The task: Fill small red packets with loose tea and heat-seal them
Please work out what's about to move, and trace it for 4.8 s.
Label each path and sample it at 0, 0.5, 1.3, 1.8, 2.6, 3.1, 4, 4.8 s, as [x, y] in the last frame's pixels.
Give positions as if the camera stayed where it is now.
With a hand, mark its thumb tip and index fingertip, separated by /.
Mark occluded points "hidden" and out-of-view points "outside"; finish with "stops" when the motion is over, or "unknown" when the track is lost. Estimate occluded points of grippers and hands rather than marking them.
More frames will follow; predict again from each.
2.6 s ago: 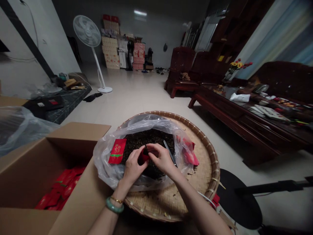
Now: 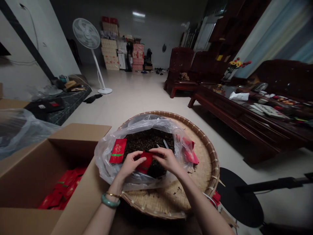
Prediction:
red tea packet: [145, 162] [147, 165] [148, 167] [149, 165] [153, 168] [152, 166] [148, 162] [148, 164]
black handheld heat sealer: [167, 147] [167, 147] [167, 147] [167, 147] [167, 147] [167, 147] [166, 150] [163, 156]
left hand: [146, 158]/[147, 155] [147, 160]/[146, 157] [148, 163]/[148, 160] [150, 158]/[148, 158] [159, 170]/[156, 164] [155, 174]/[153, 167] [156, 165]/[152, 158] [153, 158]/[153, 160]
right hand: [153, 156]/[148, 152] [155, 161]/[149, 158] [154, 160]/[151, 160] [152, 157]/[151, 158] [151, 151]/[153, 155] [151, 150]/[154, 156] [165, 156]/[167, 147] [160, 160]/[157, 154]

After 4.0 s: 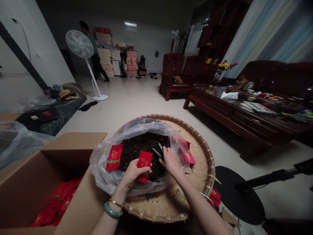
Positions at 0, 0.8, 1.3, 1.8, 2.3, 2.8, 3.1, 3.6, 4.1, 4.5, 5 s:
red tea packet: [144, 166] [144, 168] [145, 170] [141, 166] [141, 165] [143, 162] [144, 164] [146, 167] [147, 168] [147, 169] [146, 173]
black handheld heat sealer: [160, 153] [156, 158] [156, 157] [162, 156] [157, 153] stops
left hand: [152, 168]/[148, 162] [149, 162]/[149, 164] [152, 172]/[149, 166] [147, 167]/[146, 161] [140, 165]/[143, 158] [138, 161]/[142, 158] [140, 162]/[143, 162] [142, 165]/[145, 167] [143, 169]/[146, 170] [143, 168]/[146, 167] [147, 163]/[146, 164]
right hand: [162, 159]/[163, 149] [156, 163]/[153, 157] [155, 161]/[153, 155] [157, 158]/[154, 151] [146, 162]/[144, 162] [153, 170]/[151, 168] [154, 172]/[152, 173] [156, 160]/[157, 161] [149, 161]/[146, 159] [150, 165]/[147, 164] [150, 163]/[149, 162]

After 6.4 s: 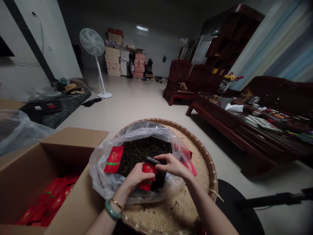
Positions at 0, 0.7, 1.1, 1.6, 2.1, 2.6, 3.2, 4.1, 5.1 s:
red tea packet: [148, 176] [147, 171] [147, 173] [148, 169] [152, 174] [70, 181] hidden hidden hidden
red tea packet: [114, 159] [114, 159] [114, 159] [114, 159] [114, 159] [114, 159] [117, 159] [143, 167] [151, 166]
black handheld heat sealer: [156, 162] [157, 159] [156, 159] [164, 158] [166, 163] [168, 171] stops
left hand: [157, 176]/[154, 170] [155, 176]/[153, 170] [155, 176]/[153, 171] [155, 175]/[152, 169] [155, 182]/[153, 176] [120, 156]/[114, 149] [116, 157]/[113, 152] [146, 165]/[145, 164] [142, 162]/[147, 159]
right hand: [156, 167]/[151, 160] [156, 163]/[153, 156] [155, 163]/[152, 157] [161, 157]/[161, 150] [154, 155]/[156, 163] [170, 151]/[160, 156] [159, 158]/[153, 163] [150, 161]/[149, 149] [153, 164]/[147, 166]

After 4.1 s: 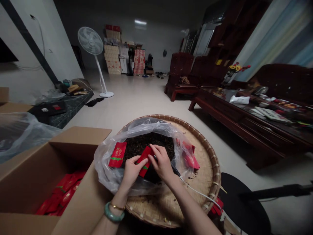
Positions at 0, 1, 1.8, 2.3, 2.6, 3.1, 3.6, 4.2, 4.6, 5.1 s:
red tea packet: [145, 161] [153, 160] [148, 163] [145, 163] [142, 159] [139, 156] [137, 154] [137, 155] [139, 156] [145, 157]
handful of loose tea leaves: hidden hidden hidden hidden hidden hidden hidden [152, 162] [156, 160] [163, 152]
left hand: [148, 159]/[147, 158] [144, 156]/[149, 154] [147, 168]/[151, 155] [147, 168]/[147, 158] [143, 164]/[141, 154] [141, 162]/[138, 151] [140, 159]/[135, 150] [140, 159]/[135, 150] [142, 161]/[138, 151] [150, 164]/[146, 152]
right hand: [152, 155]/[150, 144] [154, 158]/[149, 160] [150, 158]/[145, 163] [151, 158]/[146, 165] [151, 168]/[146, 161] [146, 176]/[140, 168] [149, 176]/[142, 170] [154, 158]/[150, 156] [157, 152]/[156, 154] [167, 146]/[163, 145]

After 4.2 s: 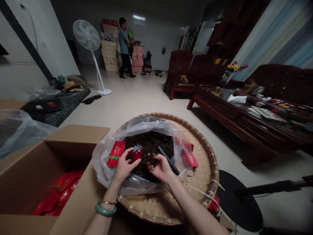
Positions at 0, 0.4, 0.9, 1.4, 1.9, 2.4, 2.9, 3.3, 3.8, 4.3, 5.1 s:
red tea packet: [137, 154] [139, 155] [146, 157] [148, 159] [148, 164] [146, 165] [145, 166] [144, 166] [145, 165] [145, 165] [145, 162]
handful of loose tea leaves: [152, 161] [155, 158] [162, 151] [160, 151] [158, 150] [154, 151] [149, 154] hidden hidden hidden hidden
left hand: [140, 158]/[135, 149] [142, 160]/[137, 150] [149, 163]/[145, 151] [148, 164]/[151, 156] [149, 161]/[149, 162] [147, 162]/[148, 163] [146, 162]/[146, 162] [144, 161]/[145, 162] [145, 162]/[146, 163] [144, 163]/[146, 164] [142, 159]/[144, 159]
right hand: [153, 157]/[149, 155] [157, 150]/[156, 153] [167, 145]/[163, 144] [165, 144]/[162, 144] [161, 142]/[158, 142] [159, 142]/[154, 143] [154, 145]/[143, 146] [147, 159]/[141, 149] [150, 162]/[144, 156] [149, 164]/[145, 156] [154, 167]/[147, 163]

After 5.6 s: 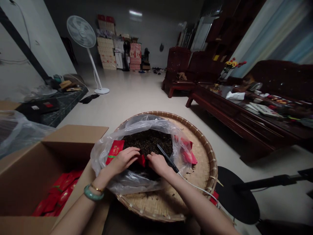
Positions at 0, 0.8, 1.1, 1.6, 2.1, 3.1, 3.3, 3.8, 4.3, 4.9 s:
red tea packet: [142, 160] [144, 162] [144, 162] [143, 164] [144, 162] [145, 157] [147, 159] [148, 162] stops
left hand: [136, 157]/[140, 156] [140, 159]/[143, 160] [140, 159]/[143, 161] [141, 161]/[143, 161] [143, 164]/[140, 163] [147, 167]/[148, 156] [148, 170]/[149, 157] [153, 163]/[153, 156] [151, 155]/[153, 156] [156, 164]/[153, 159]
right hand: [151, 161]/[148, 161] [146, 156]/[142, 154] [146, 156]/[141, 155] [146, 165]/[144, 162] [145, 167]/[146, 167] [151, 154]/[150, 157] [152, 152]/[153, 160] [150, 154]/[154, 161] [152, 152]/[155, 157] [151, 154]/[153, 158]

